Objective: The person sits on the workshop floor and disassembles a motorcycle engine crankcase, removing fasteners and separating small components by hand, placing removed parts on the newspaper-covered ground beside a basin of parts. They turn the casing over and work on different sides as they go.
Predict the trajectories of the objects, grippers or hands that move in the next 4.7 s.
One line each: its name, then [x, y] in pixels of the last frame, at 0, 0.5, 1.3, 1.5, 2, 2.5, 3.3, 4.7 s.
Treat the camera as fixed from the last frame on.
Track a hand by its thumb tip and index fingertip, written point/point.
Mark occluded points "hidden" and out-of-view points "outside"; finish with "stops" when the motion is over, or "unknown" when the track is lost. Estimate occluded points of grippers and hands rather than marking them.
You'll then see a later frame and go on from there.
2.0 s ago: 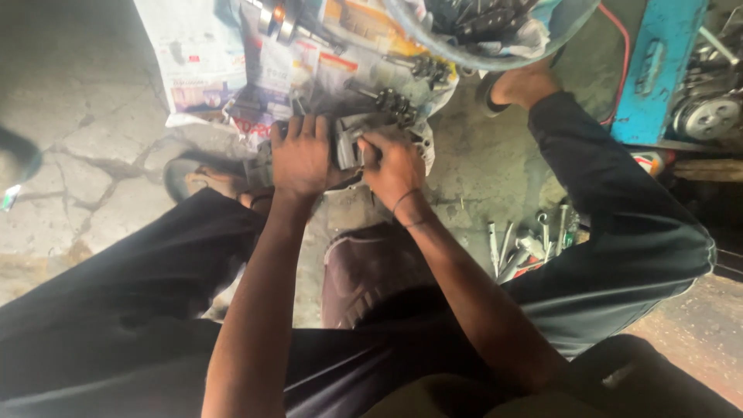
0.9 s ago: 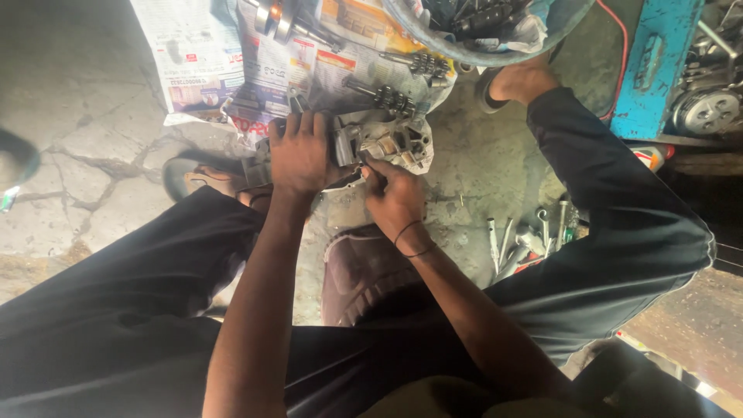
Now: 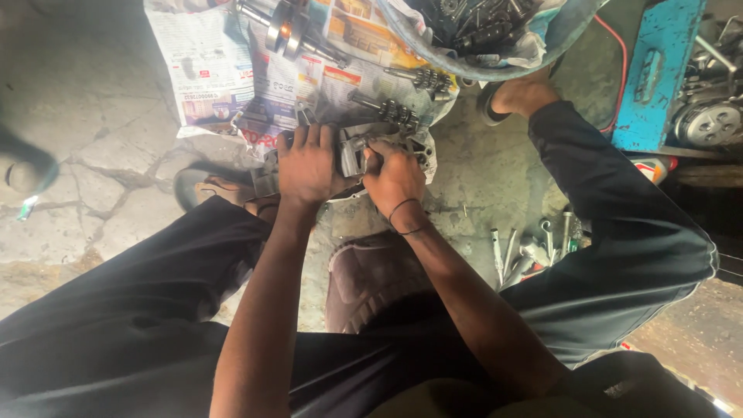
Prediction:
flat metal scraper blade: [366, 154] [366, 156] [364, 154] [367, 152] [366, 161] [387, 152] [402, 155] [410, 138]
right hand: [368, 153]/[369, 142] [368, 155]/[369, 143] [367, 153]/[367, 144] [368, 150]/[368, 140] [372, 156]/[371, 146] [392, 164]/[389, 140] [401, 155]/[395, 141] [412, 146]/[408, 153]

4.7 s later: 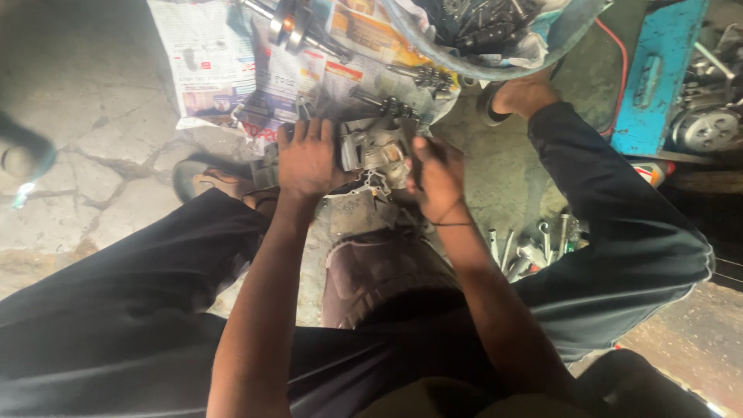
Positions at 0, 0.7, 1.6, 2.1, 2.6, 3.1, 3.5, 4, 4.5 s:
flat metal scraper blade: [410, 135] [409, 130] [400, 157] [404, 160] [406, 170] [391, 161] [393, 168] [395, 155] [404, 169]
right hand: [411, 143]/[408, 150] [411, 140]/[407, 145] [402, 163]/[398, 155] [411, 170]/[405, 156] [414, 173]/[406, 164] [400, 173]/[392, 156] [404, 170]/[399, 160] [401, 166]/[398, 157] [411, 166]/[409, 157]

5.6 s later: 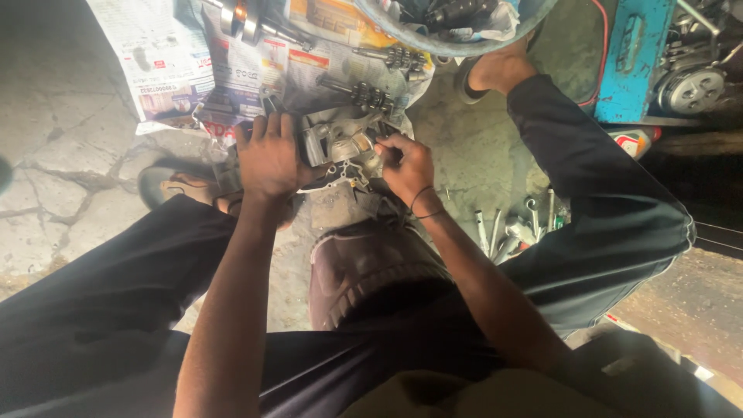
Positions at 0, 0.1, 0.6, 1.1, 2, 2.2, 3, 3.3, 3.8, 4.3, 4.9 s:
grey aluminium crankcase half: [312, 147] [315, 147] [313, 149] [322, 147] [316, 146] [317, 150] [315, 139] [308, 125] [310, 138] [314, 162] [297, 149]
flat metal scraper blade: [375, 140] [379, 141] [389, 140] [395, 152] [383, 144] [390, 158] [411, 154] [421, 211] [408, 198] [397, 190] [391, 187]
left hand: [335, 169]/[288, 124] [334, 170]/[286, 123] [330, 173]/[287, 120] [331, 171]/[288, 121] [332, 172]/[293, 118] [332, 169]/[294, 118] [323, 165]/[287, 107] [315, 151]/[289, 102] [306, 171]/[290, 122] [285, 185]/[263, 159] [257, 157]/[254, 124]
right hand: [378, 146]/[378, 141] [380, 144]/[379, 140] [391, 147]/[393, 140] [395, 150]/[397, 143] [389, 146]/[388, 140] [393, 146]/[390, 141] [405, 157]/[410, 151] [423, 215]/[418, 205] [424, 208]/[419, 196] [403, 199]/[400, 187] [399, 197]/[398, 186]

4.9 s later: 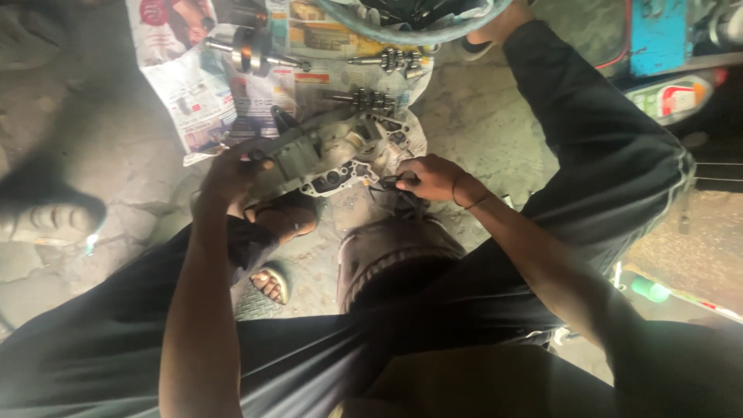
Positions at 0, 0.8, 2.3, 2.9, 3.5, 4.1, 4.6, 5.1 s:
grey aluminium crankcase half: [304, 157] [298, 152] [302, 145] [303, 148] [303, 152] [301, 149] [311, 148] [316, 167]
flat metal scraper blade: [392, 179] [398, 181] [280, 174] [276, 174] [382, 205] [255, 184] [300, 213] [381, 189]
left hand: [272, 167]/[267, 142] [257, 150]/[263, 132] [268, 131]/[267, 120] [270, 130]/[269, 120] [267, 132]/[267, 120] [268, 134]/[268, 122] [270, 129]/[272, 118] [301, 204]/[294, 157]
right hand: [400, 187]/[399, 178] [403, 188]/[398, 176] [278, 178]/[275, 182] [261, 170]/[267, 177] [391, 220]/[395, 208] [243, 189]/[240, 192] [298, 236]/[285, 222] [386, 195]/[386, 189]

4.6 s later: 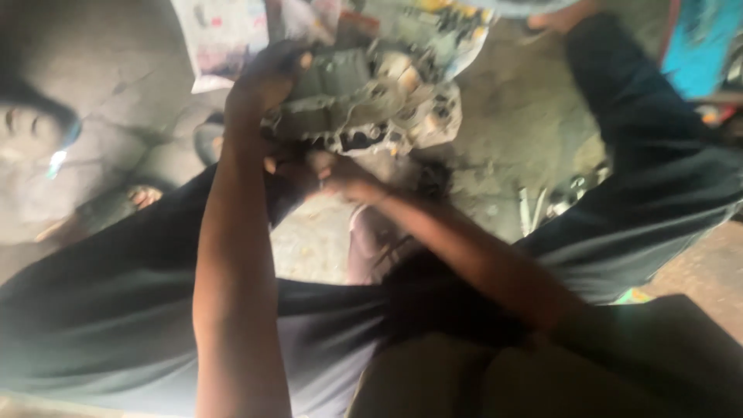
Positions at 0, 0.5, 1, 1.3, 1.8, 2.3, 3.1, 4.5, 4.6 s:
grey aluminium crankcase half: [339, 93] [348, 115] [343, 110] [335, 103] [335, 100] [335, 105] [324, 103] [317, 93] [316, 92]
flat metal scraper blade: [316, 165] [391, 154] [391, 159] [366, 138] [364, 153] [363, 169] [369, 170] [405, 104] [402, 111]
left hand: [298, 61]/[298, 48] [326, 154]/[324, 99] [314, 141]/[319, 83] [312, 120]/[305, 78] [318, 115]/[302, 79] [315, 111]/[302, 83] [299, 106]/[300, 94] [315, 133]/[344, 130] [320, 130]/[347, 127]
right hand: [311, 191]/[298, 172] [397, 162]/[396, 155] [388, 160]/[387, 164] [373, 150]/[364, 136] [303, 185]/[310, 160] [376, 194]/[363, 157] [375, 187]/[369, 172] [397, 108]/[401, 93] [398, 116]/[404, 99]

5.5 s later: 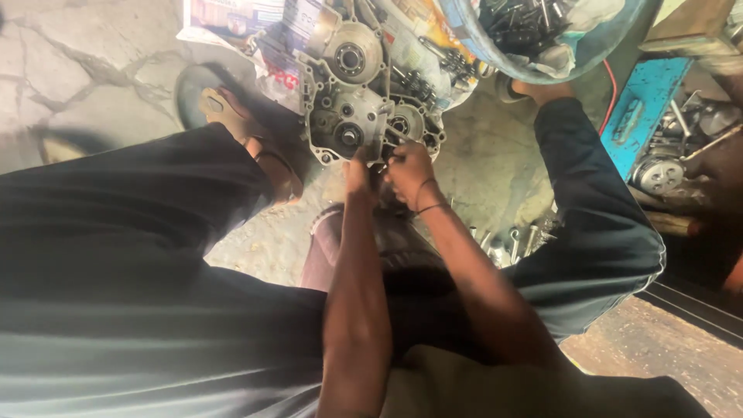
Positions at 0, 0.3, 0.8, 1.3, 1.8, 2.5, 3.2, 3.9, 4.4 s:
flat metal scraper blade: [389, 154] [419, 158] [402, 163] [398, 165] [404, 158] [406, 148] [404, 159] [394, 154] [394, 153]
left hand: [366, 145]/[374, 144] [373, 139]/[380, 137] [381, 147]/[384, 145] [377, 150]/[377, 154] [377, 148]/[378, 146] [378, 147]/[373, 149] [372, 139]/[378, 143] [376, 144]/[382, 146] [375, 146]/[384, 147]
right hand: [392, 161]/[393, 150] [421, 160]/[418, 155] [407, 167]/[406, 158] [397, 168]/[400, 159] [408, 165]/[408, 156] [409, 159]/[404, 147] [417, 156]/[415, 144] [390, 165]/[399, 157] [394, 165]/[400, 162]

